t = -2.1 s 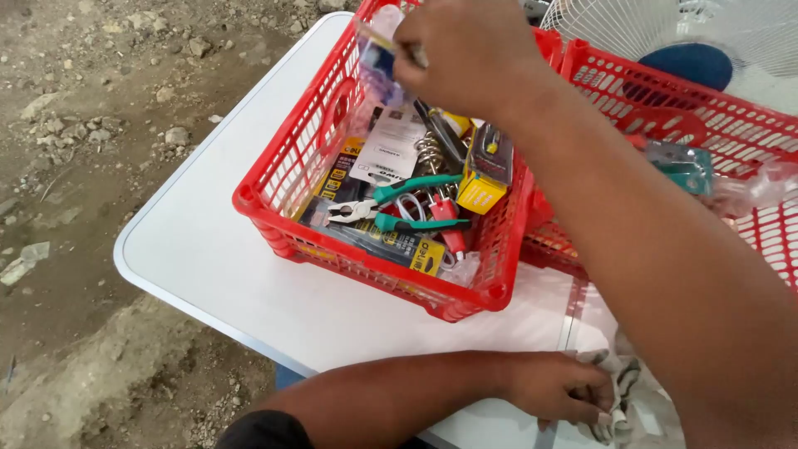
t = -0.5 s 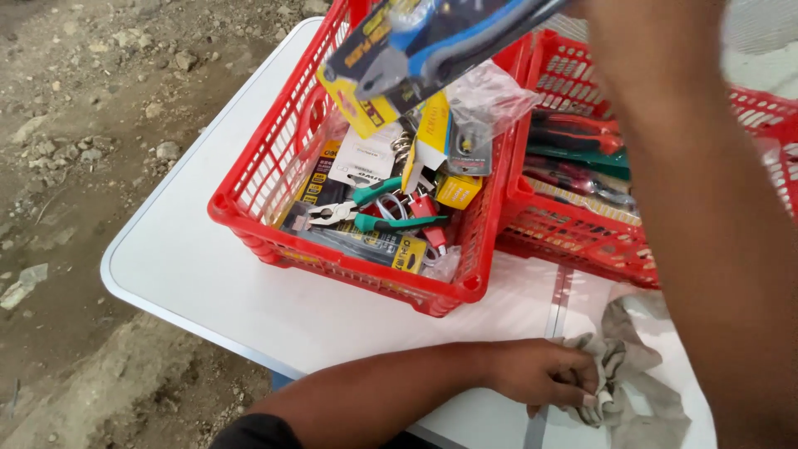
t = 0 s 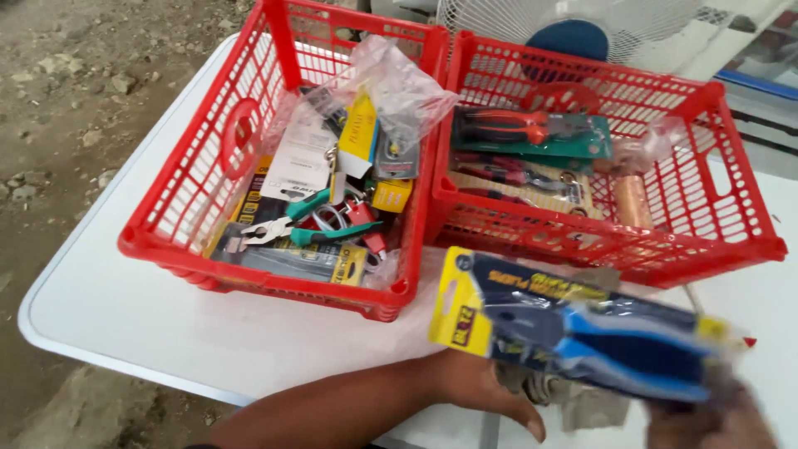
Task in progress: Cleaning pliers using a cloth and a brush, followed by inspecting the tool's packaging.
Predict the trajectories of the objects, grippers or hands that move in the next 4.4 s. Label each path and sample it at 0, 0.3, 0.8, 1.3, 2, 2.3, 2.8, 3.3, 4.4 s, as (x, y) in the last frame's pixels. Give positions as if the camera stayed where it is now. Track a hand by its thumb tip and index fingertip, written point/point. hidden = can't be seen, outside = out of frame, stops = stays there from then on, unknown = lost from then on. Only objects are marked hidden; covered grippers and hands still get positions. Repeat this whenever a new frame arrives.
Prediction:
blue-handled pliers in Blitz blister pack: (580, 334) (494, 353) (495, 331) (496, 316) (490, 330) (500, 319) (485, 322) (487, 320) (495, 331)
grey-beige cloth: (580, 397) (609, 344) (580, 328) (636, 336) (577, 271) (569, 302) (609, 282) (595, 316) (635, 306)
left hand: (541, 434)/(579, 355) (528, 419)/(551, 318) (457, 285)/(553, 332) (471, 273)/(544, 316) (485, 276)/(528, 343) (487, 278)/(535, 327) (498, 273)/(540, 340) (488, 269)/(535, 317) (512, 287)/(539, 344)
right hand: (703, 349)/(660, 353) (596, 428)/(571, 406) (536, 400)/(546, 319) (644, 377)/(678, 355) (545, 289)/(547, 259) (510, 385)/(496, 379) (573, 305)/(583, 300) (540, 340)/(542, 334) (589, 290)/(599, 263)

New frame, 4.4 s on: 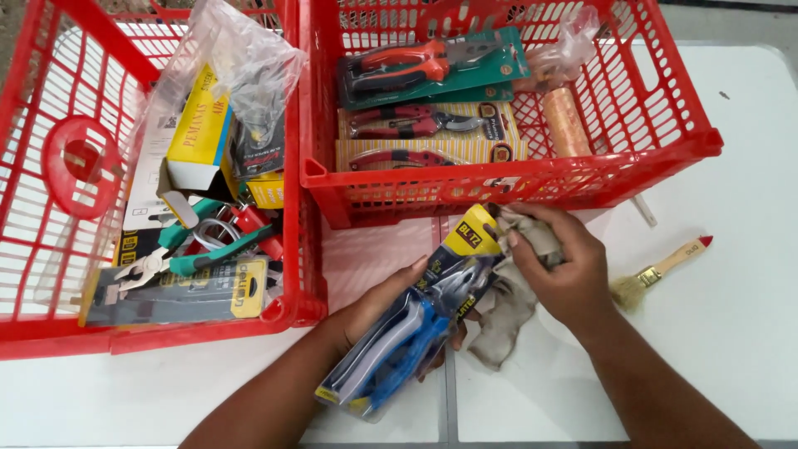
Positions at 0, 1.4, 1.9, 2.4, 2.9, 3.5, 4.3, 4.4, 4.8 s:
blue-handled pliers in Blitz blister pack: (418, 312) (436, 334) (430, 335) (424, 328) (436, 305) (551, 256) (482, 264) (484, 265) (468, 291)
grey-beige cloth: (517, 277) (565, 262) (537, 250) (541, 260) (530, 284) (615, 276) (431, 345) (428, 355) (491, 260)
left hand: (426, 260)/(470, 313) (450, 290)/(487, 339) (449, 285)/(482, 340) (433, 287)/(478, 329) (410, 272)/(481, 291) (475, 366)/(467, 247) (426, 314)/(461, 323) (431, 317)/(462, 326) (434, 306)/(461, 315)
right hand: (511, 241)/(518, 207) (563, 226)/(566, 233) (509, 245)/(518, 243) (516, 255)/(525, 234) (531, 286)/(504, 246) (626, 218)/(638, 216) (420, 409)/(409, 397) (408, 414)/(398, 409) (484, 313)/(486, 275)

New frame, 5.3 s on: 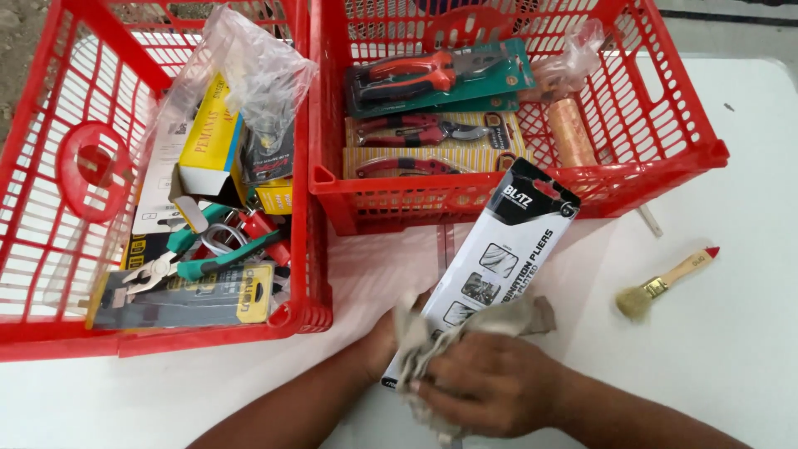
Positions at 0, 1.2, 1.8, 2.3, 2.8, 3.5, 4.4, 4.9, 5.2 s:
blue-handled pliers in Blitz blister pack: (486, 274) (490, 277) (476, 284) (482, 286) (486, 286) (465, 311) (473, 296) (469, 304) (480, 289)
grey-beige cloth: (449, 343) (443, 353) (451, 335) (454, 337) (451, 333) (538, 232) (464, 307) (512, 252) (442, 342)
left hand: (442, 299)/(466, 310) (435, 326)/(437, 330) (453, 309)/(473, 311) (450, 297)/(467, 310) (447, 293)/(463, 308) (452, 298)/(471, 315) (447, 289)/(457, 317) (450, 297)/(460, 322) (447, 302)/(461, 319)
right hand: (434, 410)/(417, 390) (423, 414)/(409, 402) (416, 409)/(408, 395) (424, 410)/(412, 399) (435, 409)/(420, 390) (518, 272)/(539, 230) (460, 342)/(457, 314) (508, 293)/(509, 256) (425, 402)/(421, 395)

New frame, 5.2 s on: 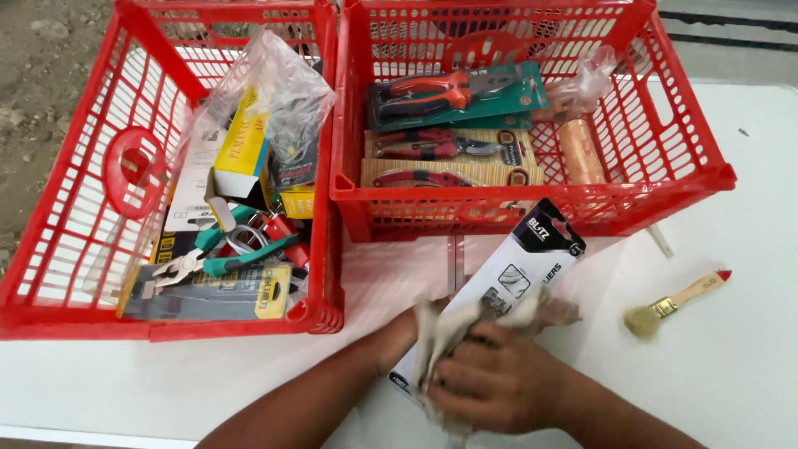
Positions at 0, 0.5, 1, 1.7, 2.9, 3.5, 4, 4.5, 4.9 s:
blue-handled pliers in Blitz blister pack: (493, 297) (493, 298) (496, 298) (484, 309) (489, 304) (476, 313) (475, 313) (476, 314) (482, 298)
grey-beige cloth: (455, 343) (449, 346) (453, 344) (553, 244) (466, 332) (491, 301) (513, 275) (504, 288) (480, 325)
left hand: (460, 307)/(472, 326) (456, 300)/(463, 320) (461, 308)/(469, 330) (463, 302)/(478, 328) (457, 320)/(470, 333) (458, 297)/(459, 342) (457, 299)/(462, 338) (455, 297)/(460, 341) (447, 300)/(451, 330)
right hand: (436, 400)/(433, 394) (434, 403)/(427, 398) (434, 401)/(426, 398) (524, 275)/(551, 235) (436, 395)/(436, 393) (485, 339)/(476, 318) (495, 314)/(501, 287) (490, 346)/(494, 294) (439, 398)/(435, 398)

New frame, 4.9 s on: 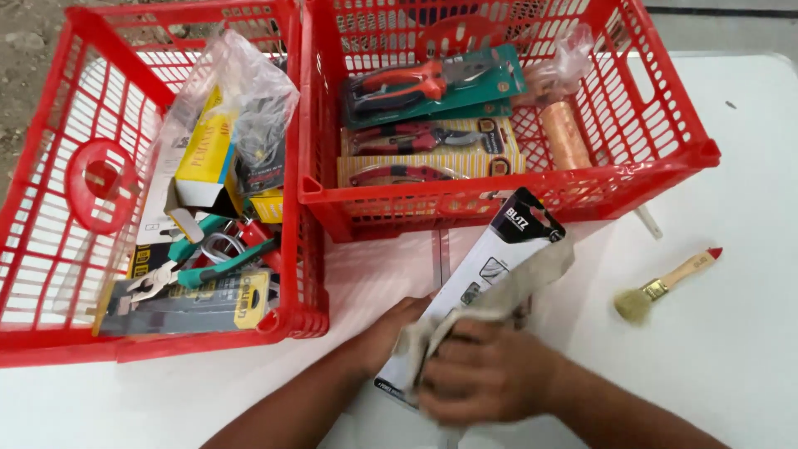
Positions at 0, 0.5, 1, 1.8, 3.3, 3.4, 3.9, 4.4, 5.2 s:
blue-handled pliers in Blitz blister pack: (471, 289) (475, 289) (473, 291) (497, 267) (447, 294) (446, 293) (461, 283) (473, 284) (466, 281)
grey-beige cloth: (468, 318) (450, 333) (444, 317) (652, 235) (509, 289) (507, 286) (463, 321) (475, 307) (485, 305)
left hand: (436, 293)/(442, 324) (441, 296)/(445, 324) (442, 314)/(467, 322) (458, 324)/(426, 267) (457, 328)/(428, 274) (457, 339)/(415, 264) (399, 369)/(389, 309) (431, 362)/(373, 295) (423, 361)/(369, 299)
right hand: (429, 396)/(426, 396) (427, 400)/(426, 398) (439, 374)/(429, 361) (667, 236)/(698, 229) (469, 293)/(473, 262) (470, 293)/(470, 257) (408, 404)/(385, 375) (426, 336)/(414, 304) (425, 347)/(409, 326)

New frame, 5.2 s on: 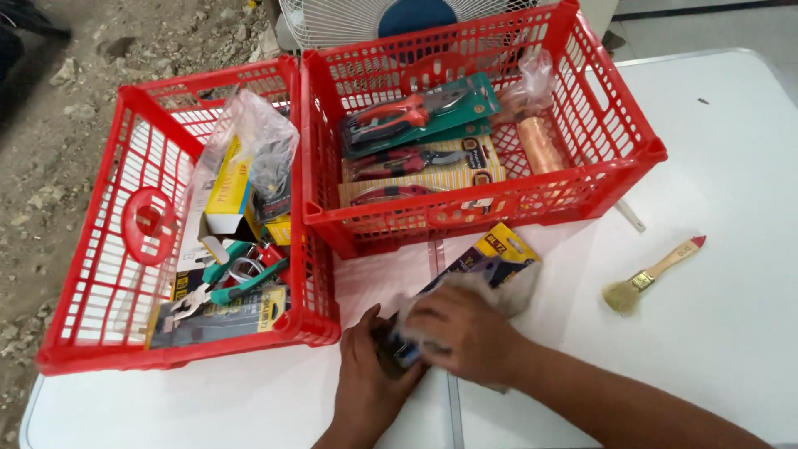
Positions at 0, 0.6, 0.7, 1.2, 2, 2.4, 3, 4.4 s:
blue-handled pliers in Blitz blister pack: (459, 287) (448, 307) (447, 303) (444, 294) (426, 315) (433, 314) (438, 311) (452, 296)
grey-beige cloth: (471, 306) (478, 331) (471, 309) (450, 335) (478, 351) (503, 331) (529, 332) (458, 305)
left hand: (425, 363)/(372, 309) (430, 366)/(380, 310) (429, 367)/(381, 312) (405, 365)/(376, 314) (415, 370)/(373, 312) (414, 372)/(385, 322) (416, 366)/(388, 319) (422, 360)/(390, 319)
right hand: (422, 348)/(404, 328) (470, 290)/(465, 266) (443, 321)/(433, 294) (400, 370)/(383, 353) (440, 289)/(436, 281) (473, 254)/(478, 245) (497, 240)/(508, 236) (420, 334)/(426, 313)

